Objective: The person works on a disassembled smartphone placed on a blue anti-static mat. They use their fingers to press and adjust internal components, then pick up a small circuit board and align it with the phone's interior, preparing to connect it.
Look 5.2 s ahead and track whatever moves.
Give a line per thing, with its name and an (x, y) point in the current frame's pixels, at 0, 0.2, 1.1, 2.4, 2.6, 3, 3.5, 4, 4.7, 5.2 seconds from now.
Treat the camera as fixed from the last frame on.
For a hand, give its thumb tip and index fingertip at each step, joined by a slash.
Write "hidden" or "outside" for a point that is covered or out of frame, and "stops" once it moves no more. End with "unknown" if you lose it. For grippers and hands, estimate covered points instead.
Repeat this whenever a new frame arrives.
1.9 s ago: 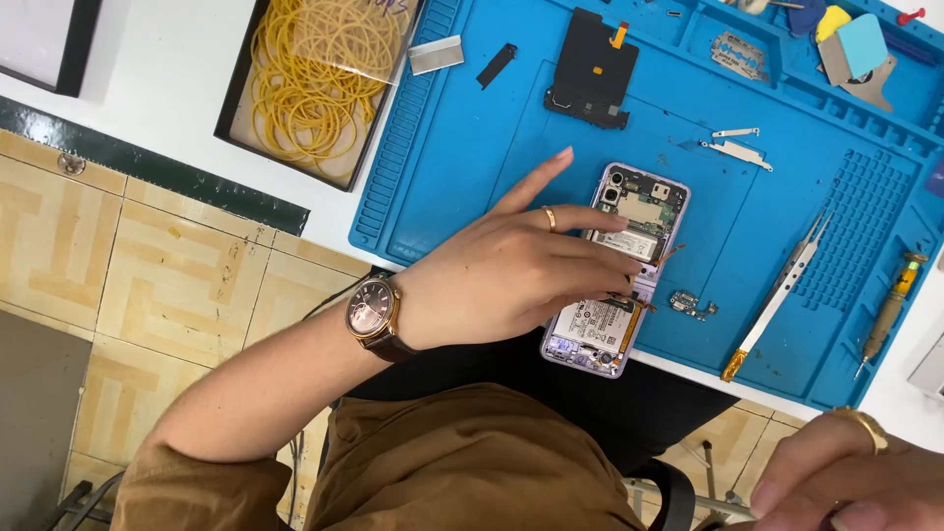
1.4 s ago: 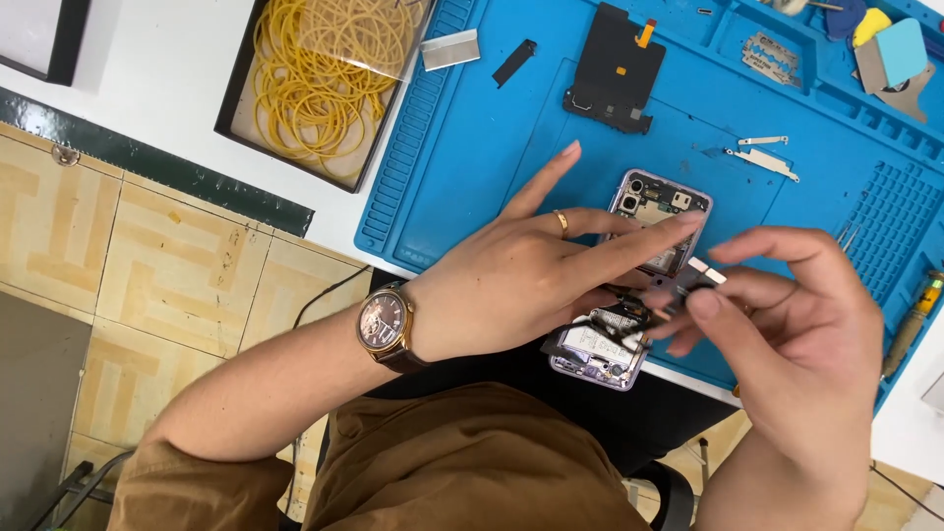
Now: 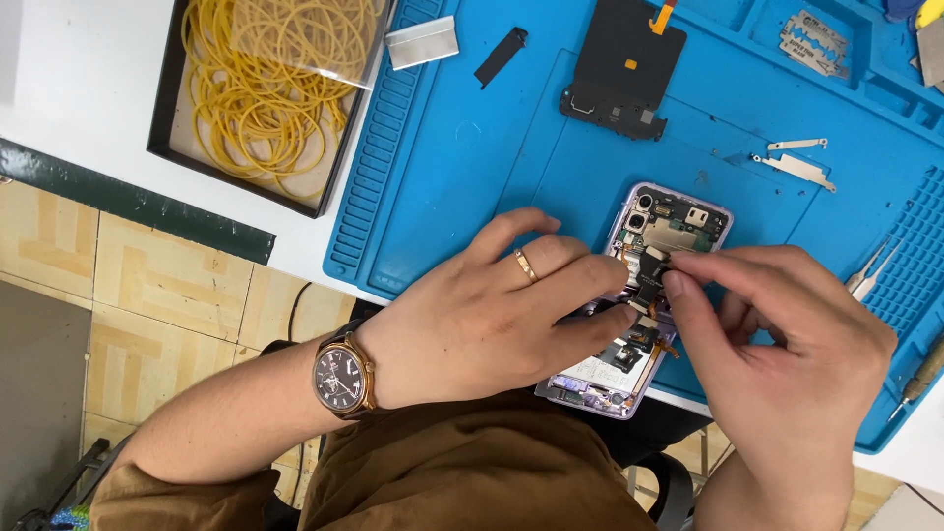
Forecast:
black flex ribbon cable: (645, 295) (641, 292) (639, 270) stops
left hand: (610, 302)/(618, 309) (608, 299)/(617, 308) (605, 343)/(625, 304) (597, 343)/(626, 307) (600, 346)/(623, 312) (603, 349)/(625, 312) (600, 346)/(627, 306) (599, 343)/(634, 301) (584, 343)/(619, 304) (581, 335)/(618, 297)
right hand: (676, 262)/(677, 264) (673, 260)/(673, 259) (675, 388)/(683, 328) (634, 349)/(642, 278) (626, 354)/(645, 284) (625, 346)/(633, 271) (638, 338)/(635, 273) (651, 301)/(639, 262) (652, 336)/(646, 277) (663, 331)/(656, 279)

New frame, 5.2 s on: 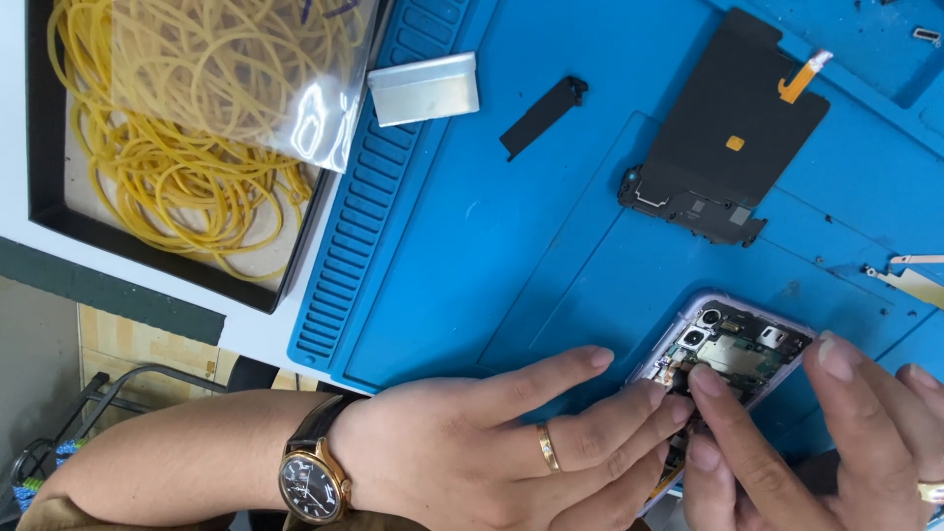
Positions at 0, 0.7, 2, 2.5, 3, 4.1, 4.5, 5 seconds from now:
black flex ribbon cable: (683, 386) (682, 384) (700, 399) (690, 390) (699, 402) (686, 444) (685, 445) (685, 455)
left hand: outside/(670, 453) outside/(673, 452) outside/(681, 474) outside/(682, 466) outside/(687, 476) outside/(729, 395) outside/(729, 385) outside/(728, 395)
right hand: (705, 445)/(704, 376) (692, 454)/(699, 378) (744, 474)/(729, 378) (730, 487)/(716, 375) (739, 489)/(711, 383) (688, 481)/(721, 390) (685, 492)/(717, 392) (706, 488)/(730, 385)

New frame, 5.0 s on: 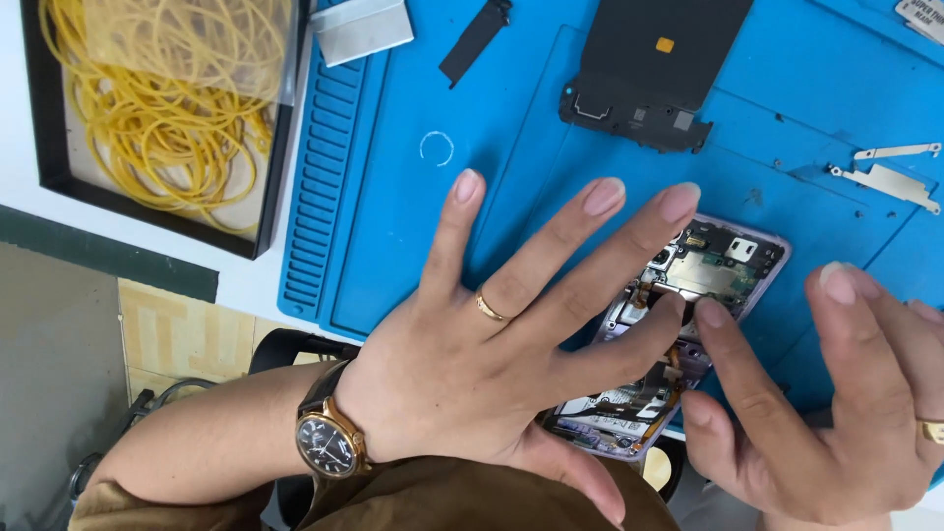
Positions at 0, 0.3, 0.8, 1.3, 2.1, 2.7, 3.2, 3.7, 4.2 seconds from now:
black flex ribbon cable: (656, 369) (656, 369) (660, 370) (666, 369) (696, 378) (683, 400) (682, 406) (686, 415) (673, 394)
left hand: outside/(687, 296) outside/(686, 304) outside/(690, 299) (683, 515)/(694, 300) outside/(694, 290) (657, 528)/(677, 335) (650, 451)/(639, 404) (625, 455)/(602, 416) (584, 478)/(556, 466)
right hand: (691, 411)/(712, 310) (692, 406)/(705, 300) (684, 406)/(701, 303) (685, 399)/(702, 305) (823, 405)/(804, 326) (855, 415)/(841, 353) (748, 425)/(731, 396) (656, 414)/(708, 403) (708, 450)/(726, 417)

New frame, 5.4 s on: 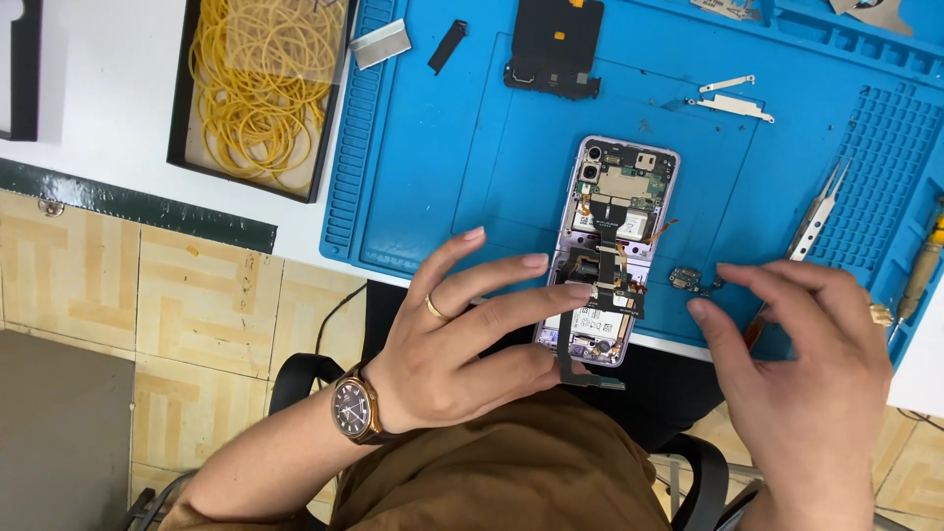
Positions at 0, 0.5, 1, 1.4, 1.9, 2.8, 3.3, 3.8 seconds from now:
small circuit board: (690, 280) (714, 274) (706, 269) (703, 265) (705, 269) (654, 349) (645, 380) (639, 385)
left hand: (567, 357)/(529, 372) (563, 363)/(559, 377) (559, 358)/(563, 351) (558, 347)/(551, 350) (565, 351)/(559, 355) (616, 361)/(599, 345) (597, 349)/(602, 362) (615, 365)/(613, 358)
right hand: (697, 302)/(728, 271) (733, 283)/(736, 285) (708, 281)/(727, 272) (707, 274)/(724, 264) (716, 270)/(726, 269) (645, 357)/(682, 333) (658, 380)/(658, 349) (649, 403)/(649, 366)

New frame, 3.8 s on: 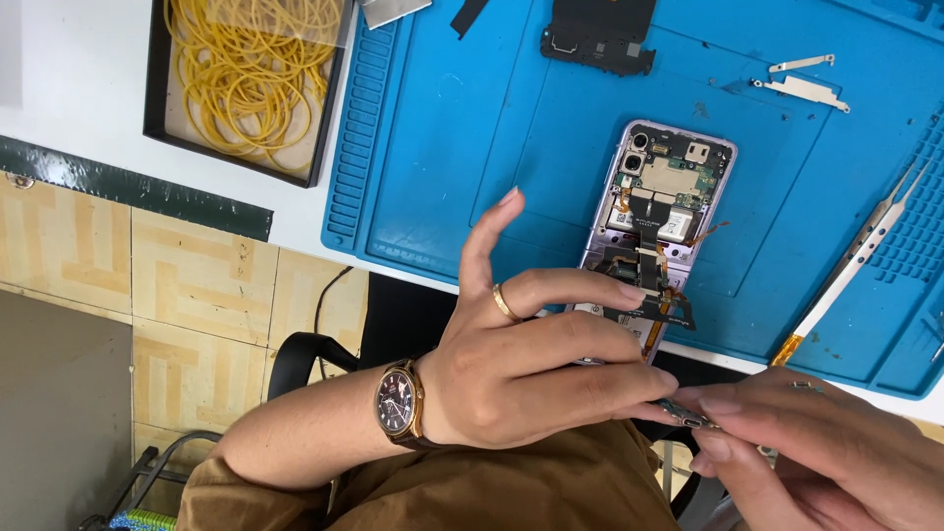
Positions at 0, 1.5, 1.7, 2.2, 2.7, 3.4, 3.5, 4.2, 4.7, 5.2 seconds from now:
small circuit board: (689, 416) (685, 407) (683, 407) (682, 407) (684, 408) (674, 397) (673, 397) (673, 403) (681, 397) (688, 380)
left hand: (666, 396)/(662, 386) (665, 392)/(645, 380) (666, 395)/(642, 384) (665, 397)/(641, 384) (667, 394)/(661, 387) (664, 386)/(659, 375) (658, 383)/(659, 374) (652, 388)/(647, 380) (641, 378)/(643, 380) (645, 379)/(661, 353)
right hand: (689, 426)/(693, 386) (680, 416)/(688, 382) (675, 417)/(688, 383) (683, 422)/(686, 382) (681, 415)/(695, 378) (692, 408)/(696, 371) (688, 409)/(692, 369) (675, 402)/(689, 377) (667, 397)/(679, 363) (684, 369)/(695, 358)

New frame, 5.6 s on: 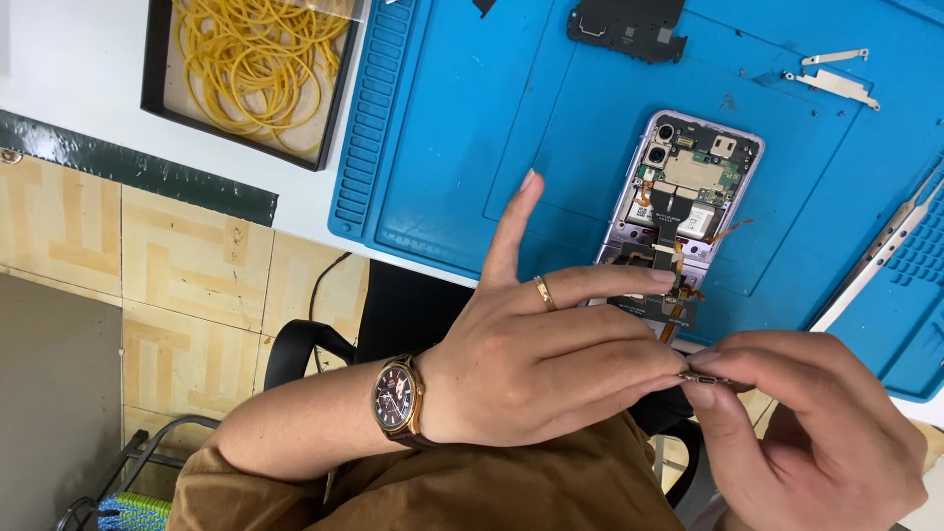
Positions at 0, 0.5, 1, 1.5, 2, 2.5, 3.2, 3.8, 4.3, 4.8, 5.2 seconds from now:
small circuit board: (711, 379) (711, 373) (703, 376) (688, 381) (692, 381) (689, 359) (685, 375) (676, 397) (685, 360) (702, 359) (712, 357)
left hand: (665, 370)/(669, 366) (661, 372)/(678, 367) (653, 369)/(679, 364) (661, 372)/(668, 367) (658, 365)/(660, 359) (656, 344)/(651, 343) (658, 351)/(660, 356) (639, 351)/(640, 367) (635, 339)/(638, 349) (659, 348)/(662, 355) (667, 347)/(666, 360)
right hand: (688, 366)/(704, 350) (693, 362)/(707, 348) (690, 369)/(712, 353) (674, 377)/(694, 355) (678, 362)/(697, 355) (675, 339)/(690, 337) (676, 364)/(695, 354) (656, 399)/(679, 368) (673, 347)/(682, 339) (693, 347)/(699, 344) (699, 342)/(700, 344)

